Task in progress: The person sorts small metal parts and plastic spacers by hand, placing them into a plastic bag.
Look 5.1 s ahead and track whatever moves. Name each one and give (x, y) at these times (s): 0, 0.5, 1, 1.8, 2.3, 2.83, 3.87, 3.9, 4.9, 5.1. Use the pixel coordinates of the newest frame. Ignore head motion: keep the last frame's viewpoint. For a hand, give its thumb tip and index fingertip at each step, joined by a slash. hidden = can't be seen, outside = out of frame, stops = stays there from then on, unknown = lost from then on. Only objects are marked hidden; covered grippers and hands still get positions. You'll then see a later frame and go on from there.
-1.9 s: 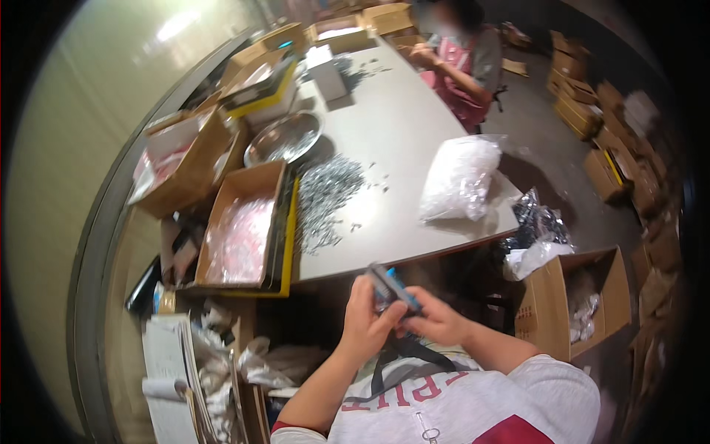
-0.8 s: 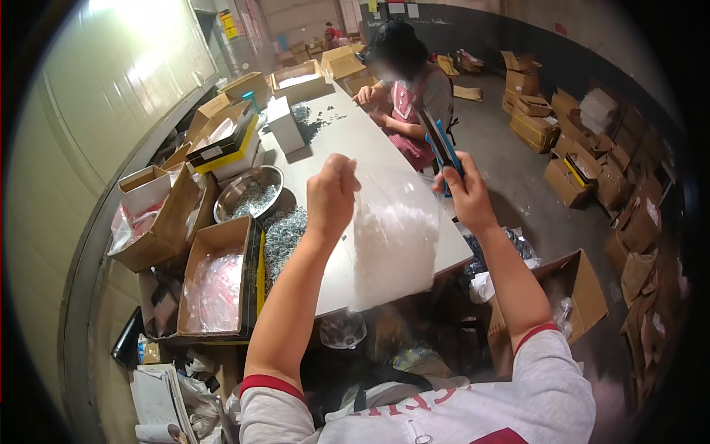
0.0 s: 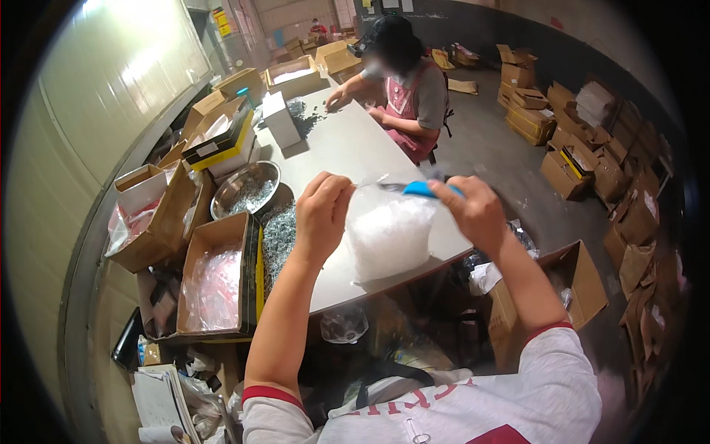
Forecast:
blue utility knife: (424, 190) (425, 198) (480, 174) (396, 147) (371, 88) (370, 192) (296, 403) (294, 413) hidden hidden
large clear plastic bag of white spacers: (388, 231) (383, 218) (380, 220) (409, 239) (398, 186) (362, 186) (363, 189) stops
left hand: (352, 186)/(348, 186) (342, 169)/(341, 172) (338, 165)/(346, 172) (425, 235)/(411, 206) (393, 226)/(381, 201) (392, 252)/(364, 226) (304, 396)/(286, 390) (304, 411)/(280, 407) (287, 393)/(273, 389) (391, 327)/(391, 296)
right hand: (448, 200)/(431, 186) (442, 213)/(436, 191) (487, 200)/(486, 173) (404, 179)/(410, 160) (379, 113)/(387, 101) (377, 209)/(382, 196) (367, 291)/(363, 274) (373, 277)/(370, 263) (392, 183)/(395, 172) (380, 147)/(383, 142)

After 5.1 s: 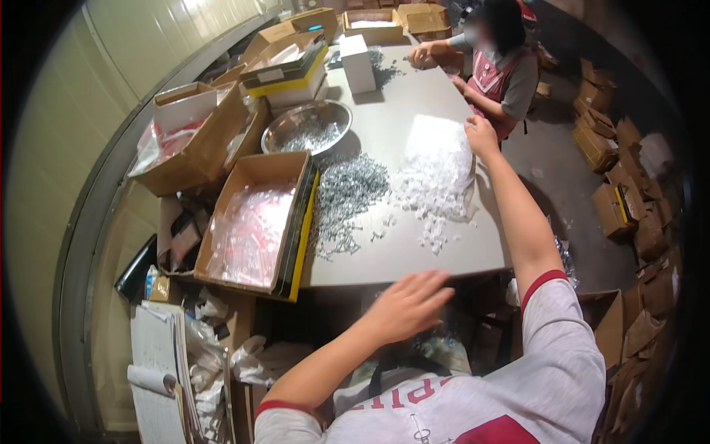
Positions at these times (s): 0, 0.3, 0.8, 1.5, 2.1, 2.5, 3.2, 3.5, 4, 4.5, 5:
large clear plastic bag of white spacers: (439, 164) (443, 166) (439, 150) (422, 139) (429, 126) (437, 115) (455, 117) (460, 125) (519, 182) (544, 196) (590, 252)
left hand: (436, 321)/(448, 290) (479, 286)/(489, 254) (507, 257)/(514, 233) (505, 239)/(495, 204) (505, 239)/(494, 203) unknown
right hand: (466, 122)/(469, 118) (452, 115)/(455, 120) (440, 94)/(444, 97) (429, 94)/(434, 91) (443, 61)/(446, 61) (459, 53)/(460, 56) (495, 66)/(497, 69) (510, 76)/(510, 81) (535, 134)/(532, 137) (564, 148)/(561, 151) (599, 210)/(598, 209)

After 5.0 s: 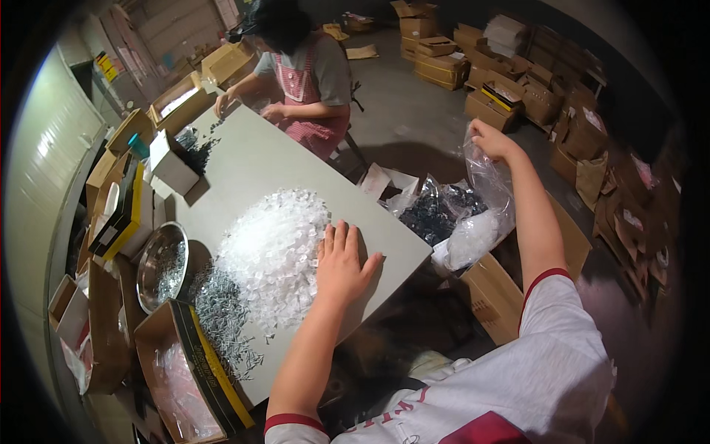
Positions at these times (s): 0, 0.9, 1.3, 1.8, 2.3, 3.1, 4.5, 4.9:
large clear plastic bag of white spacers: (488, 183) (395, 187) (392, 211) hidden hidden hidden hidden hidden
small clear zip bag: hidden hidden hidden hidden hidden hidden (323, 422) (328, 436)
left hand: (377, 255)/(350, 227) (373, 263)/(350, 236) (381, 258)/(358, 230) (380, 255)/(370, 240) (231, 373)/(218, 362) (189, 366)/(184, 369) (310, 422)/(312, 429) outside
right hand: (473, 139)/(471, 138) (400, 166)/(404, 162) (408, 203)/(413, 195) (433, 183)/(430, 178) (341, 333)/(329, 329) (277, 365)/(252, 348) (332, 416)/(319, 410) (338, 423)/(336, 419)

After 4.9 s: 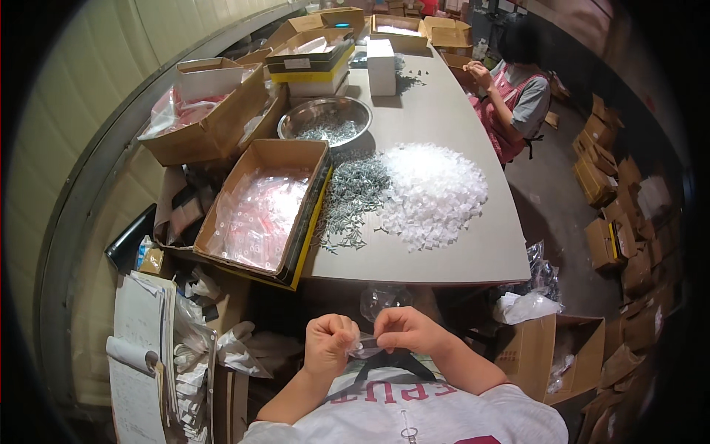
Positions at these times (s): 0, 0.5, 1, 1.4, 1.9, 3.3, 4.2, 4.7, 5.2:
small clear zip bag: (365, 346) (367, 340) (364, 332) (357, 326) (351, 321) (389, 322) stops
left hand: (345, 338)/(343, 343) (366, 338)/(359, 336) (370, 332)/(366, 317) (370, 337)/(375, 316) (358, 323)/(350, 312) (405, 327)/(401, 315) stops
right hand: (378, 342)/(378, 338) (393, 328)/(388, 311) (375, 354)/(367, 334) (375, 368)/(367, 350) (377, 282)/(372, 276) (375, 259)/(370, 245) (376, 263)/(372, 246) (377, 267)/(369, 245) (379, 255)/(371, 244)

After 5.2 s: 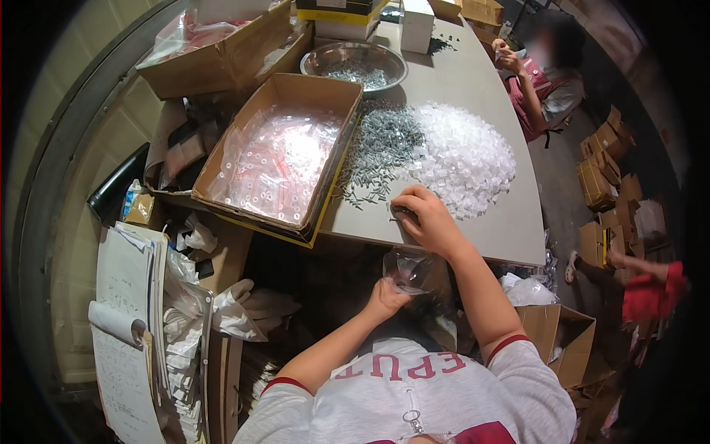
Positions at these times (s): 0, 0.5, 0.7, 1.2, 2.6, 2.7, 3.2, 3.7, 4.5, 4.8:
right hand: (404, 216)/(396, 203) (405, 210)/(406, 204) (400, 210)/(402, 204) (414, 198)/(415, 198) (395, 219)/(394, 201) (397, 220)/(396, 201) (396, 211)/(393, 194) (398, 212)/(399, 206) (455, 229)/(450, 204) (437, 229)/(433, 207)

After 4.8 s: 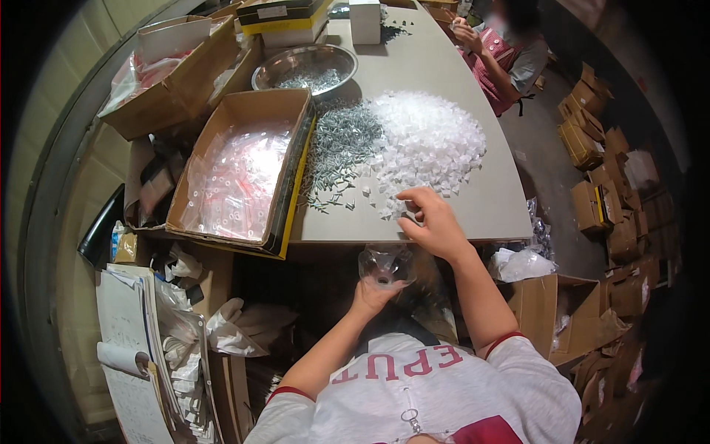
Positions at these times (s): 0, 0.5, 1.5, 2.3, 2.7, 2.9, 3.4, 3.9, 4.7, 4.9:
small clear zip bag: (382, 285) (383, 286) (384, 283) hidden hidden hidden hidden (355, 305) (402, 296) (411, 298)
left hand: (403, 283)/(392, 268) (405, 282)/(396, 268) (404, 287)/(393, 269) (403, 291)/(398, 269) (401, 288)/(398, 272) (400, 288)/(394, 271) (400, 289)/(394, 269) (374, 315)/(365, 296) (414, 309)/(407, 273) (405, 295)/(406, 285)
right hand: (410, 219)/(403, 197) (398, 248)/(396, 235) (397, 200)/(399, 188) (387, 300)/(379, 268) (392, 302)/(383, 277) (389, 299)/(381, 275) (389, 298)/(381, 274) (381, 313)/(369, 304) (409, 310)/(416, 304) (417, 305)/(426, 295)

